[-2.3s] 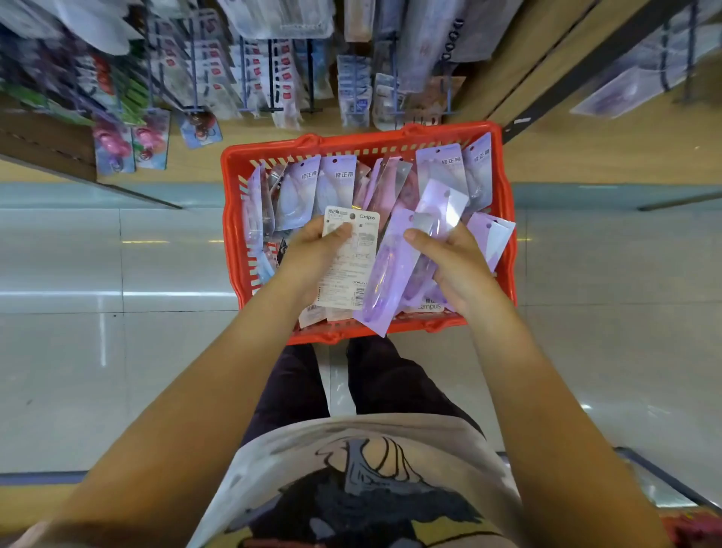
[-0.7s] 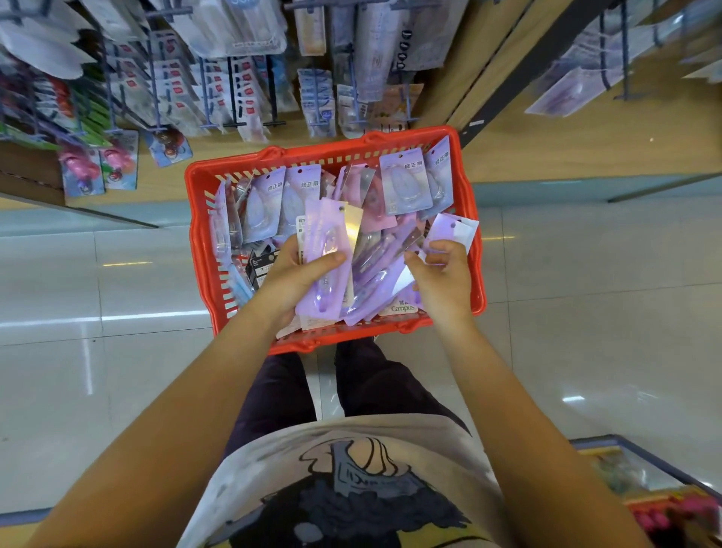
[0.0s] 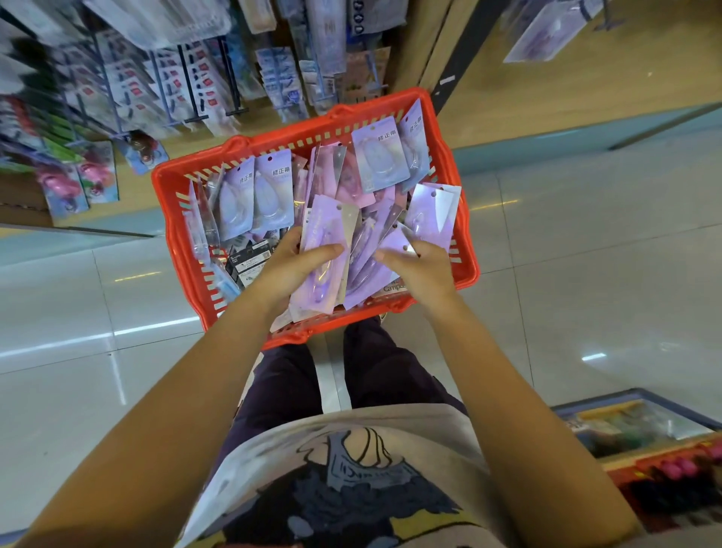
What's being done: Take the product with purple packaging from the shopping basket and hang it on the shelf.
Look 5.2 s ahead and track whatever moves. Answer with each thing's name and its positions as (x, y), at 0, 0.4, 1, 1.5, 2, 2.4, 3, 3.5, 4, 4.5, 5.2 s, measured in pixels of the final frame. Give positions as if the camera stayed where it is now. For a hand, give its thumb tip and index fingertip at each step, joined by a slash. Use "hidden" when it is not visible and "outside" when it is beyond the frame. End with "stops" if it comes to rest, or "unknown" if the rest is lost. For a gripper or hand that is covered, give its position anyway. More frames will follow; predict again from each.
lavender correction tape pack with white back: hidden hidden (349, 233) (176, 143) hidden hidden hidden hidden hidden hidden hidden
slim purple pack: (325, 255) (333, 254) (309, 232) (66, 197) hidden hidden hidden hidden hidden hidden hidden
slim purple pack: (378, 268) (389, 252) (387, 226) (212, 137) hidden hidden hidden hidden hidden hidden hidden
slim purple pack: hidden hidden (423, 246) (312, 173) hidden hidden hidden hidden hidden hidden hidden
left hand: (343, 250)/(332, 235) (353, 247)/(342, 233) (324, 219)/(325, 208) (142, 140)/(162, 125) unknown
right hand: (379, 252)/(386, 246) (372, 232)/(396, 223) (396, 222)/(393, 202) (279, 139)/(257, 95) unknown

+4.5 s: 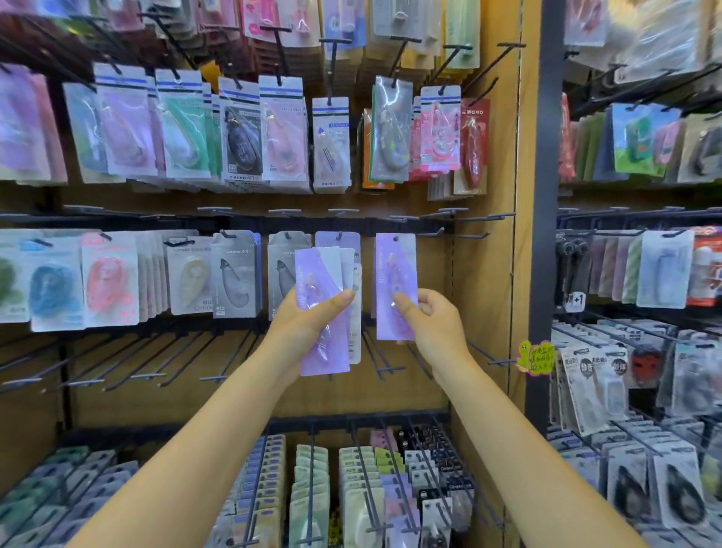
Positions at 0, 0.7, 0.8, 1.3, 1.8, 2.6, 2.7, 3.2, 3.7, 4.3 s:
lavender correction tape pack with white back: (355, 314) (362, 320) (366, 296) (369, 310) (372, 324) (369, 314) (369, 312) (349, 297) (348, 317) (373, 310)
slim purple pack: hidden hidden hidden (329, 367) (344, 318) (340, 313) (340, 315) (370, 311) (399, 285) (392, 271)
slim purple pack: (323, 311) (331, 318) (338, 318) (345, 320) (391, 288) (393, 282) (392, 282) (400, 267) hidden hidden
left hand: (354, 289)/(345, 284) (350, 292)/(352, 291) (356, 291)/(356, 294) (366, 297)/(364, 293) (363, 305)/(355, 293) (354, 302)/(349, 288) (353, 305)/(350, 292) (378, 291)/(369, 287) (347, 315)/(344, 293) (369, 312)/(369, 296)
right hand: (399, 291)/(400, 293) (384, 304)/(383, 308) (352, 328)/(358, 327) (355, 329)/(370, 331) (405, 292)/(405, 289) (397, 287)/(412, 287) (396, 289)/(420, 287) (367, 324)/(381, 321) (403, 300)/(407, 287) (379, 306)/(370, 305)

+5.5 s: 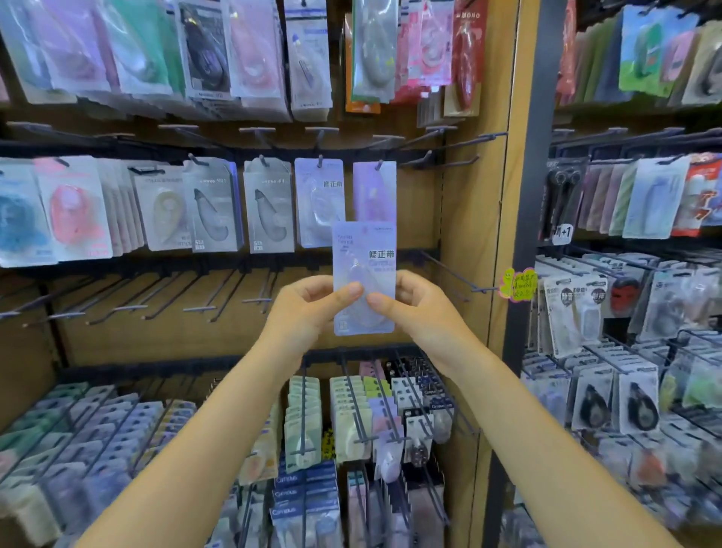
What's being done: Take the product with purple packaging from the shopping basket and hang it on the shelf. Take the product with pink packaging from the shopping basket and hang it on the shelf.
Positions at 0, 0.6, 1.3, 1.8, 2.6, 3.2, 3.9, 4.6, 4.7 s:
lavender correction tape pack with white back: (364, 277) (324, 199) (317, 199) (312, 205) hidden hidden hidden hidden hidden
left hand: (356, 286)/(361, 281) (315, 213)/(314, 211) (310, 212)/(297, 177) (307, 273)/(302, 256) outside outside outside stops
right hand: (369, 292)/(365, 278) (330, 210)/(328, 205) (321, 212)/(327, 181) (357, 273)/(352, 256) outside outside outside outside outside

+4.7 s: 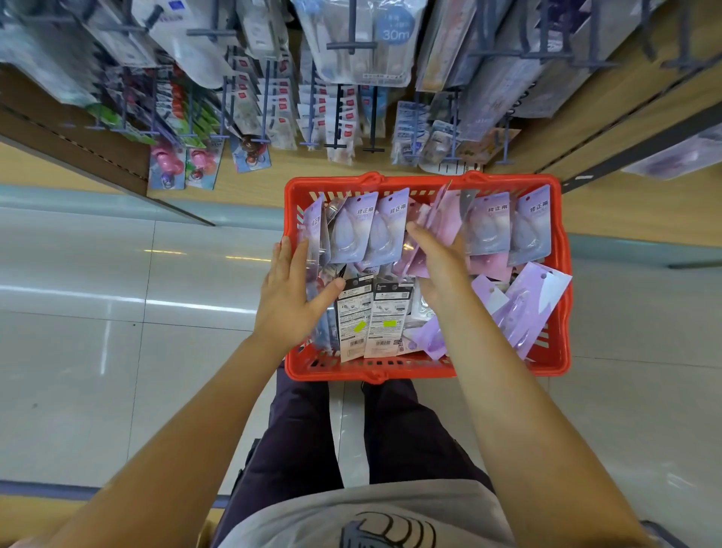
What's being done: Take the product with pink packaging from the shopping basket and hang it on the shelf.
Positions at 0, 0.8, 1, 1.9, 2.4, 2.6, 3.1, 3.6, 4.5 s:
slim pink pack: (438, 232) (473, 284) (453, 267) (402, 260) (402, 257) (406, 257) (413, 255) (382, 268) (352, 266)
slim pink pack: (421, 240) (456, 261) (437, 238) hidden hidden hidden hidden hidden hidden
slim pink pack: (490, 267) (490, 267) (490, 267) (490, 267) (479, 269) (482, 271) (465, 305) (440, 319) (406, 319)
slim pink pack: hidden hidden hidden (467, 232) (467, 232) (467, 232) (467, 232) (467, 232) (444, 236)
lavender correction tape pack: (487, 224) (487, 224) (487, 224) (484, 224) (473, 221) (476, 223) (460, 241) (424, 250) (389, 259)
left hand: (341, 276)/(304, 235) (485, 292)/(483, 274) (470, 273)/(463, 262) (415, 254)/(408, 251) (417, 253)/(412, 251) (426, 259)/(414, 249) (451, 256)/(420, 241) (429, 272)/(414, 257) (395, 272)/(383, 255)
right hand: (401, 224)/(427, 214) (500, 275)/(481, 282) (535, 279)/(533, 270) (473, 228)/(511, 196) (457, 226)/(491, 207) (467, 230)/(493, 216) (457, 255)/(451, 239) (437, 256)/(424, 258) (430, 237)/(457, 225)

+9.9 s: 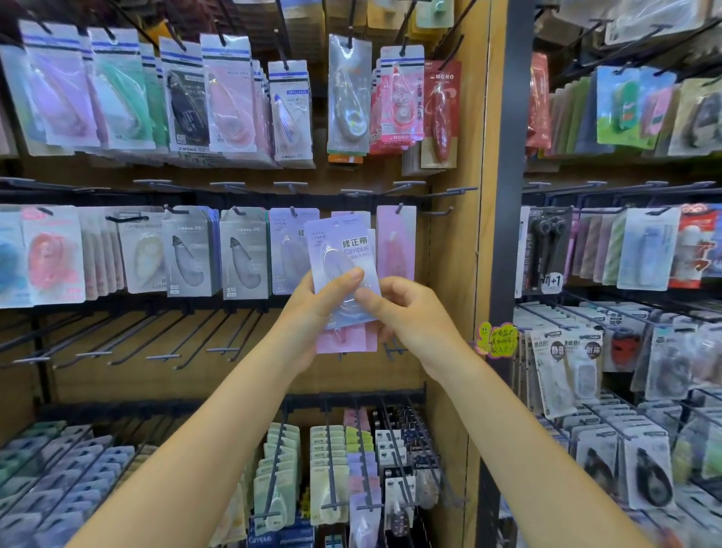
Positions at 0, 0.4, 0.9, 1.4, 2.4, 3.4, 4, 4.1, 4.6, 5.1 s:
slim pink pack: (336, 337) (311, 294) (223, 298) (210, 304) (298, 286) (335, 275) (400, 269) (411, 266) (405, 259) (397, 258)
slim pink pack: (371, 337) (346, 339) (252, 298) (236, 301) (332, 287) (400, 256) (386, 234) (384, 231) hidden hidden
lavender correction tape pack: (343, 269) (354, 253) (298, 250) stops
left hand: (361, 275)/(358, 267) (338, 276)/(333, 273) (235, 270)/(241, 274) (217, 285)/(222, 277) (309, 278)/(318, 275) (343, 266)/(348, 264) (412, 260)/(408, 274) (410, 262)/(405, 264) (398, 253)/(382, 244) (394, 263)/(384, 232)
right hand: (357, 289)/(358, 293) (363, 276)/(355, 280) (305, 262)/(306, 267) (308, 260)/(305, 268) (319, 301)/(319, 296) (402, 257)/(409, 245) (403, 285)/(410, 282) (414, 279)/(419, 277) (414, 264)/(424, 240) (401, 275)/(410, 239)

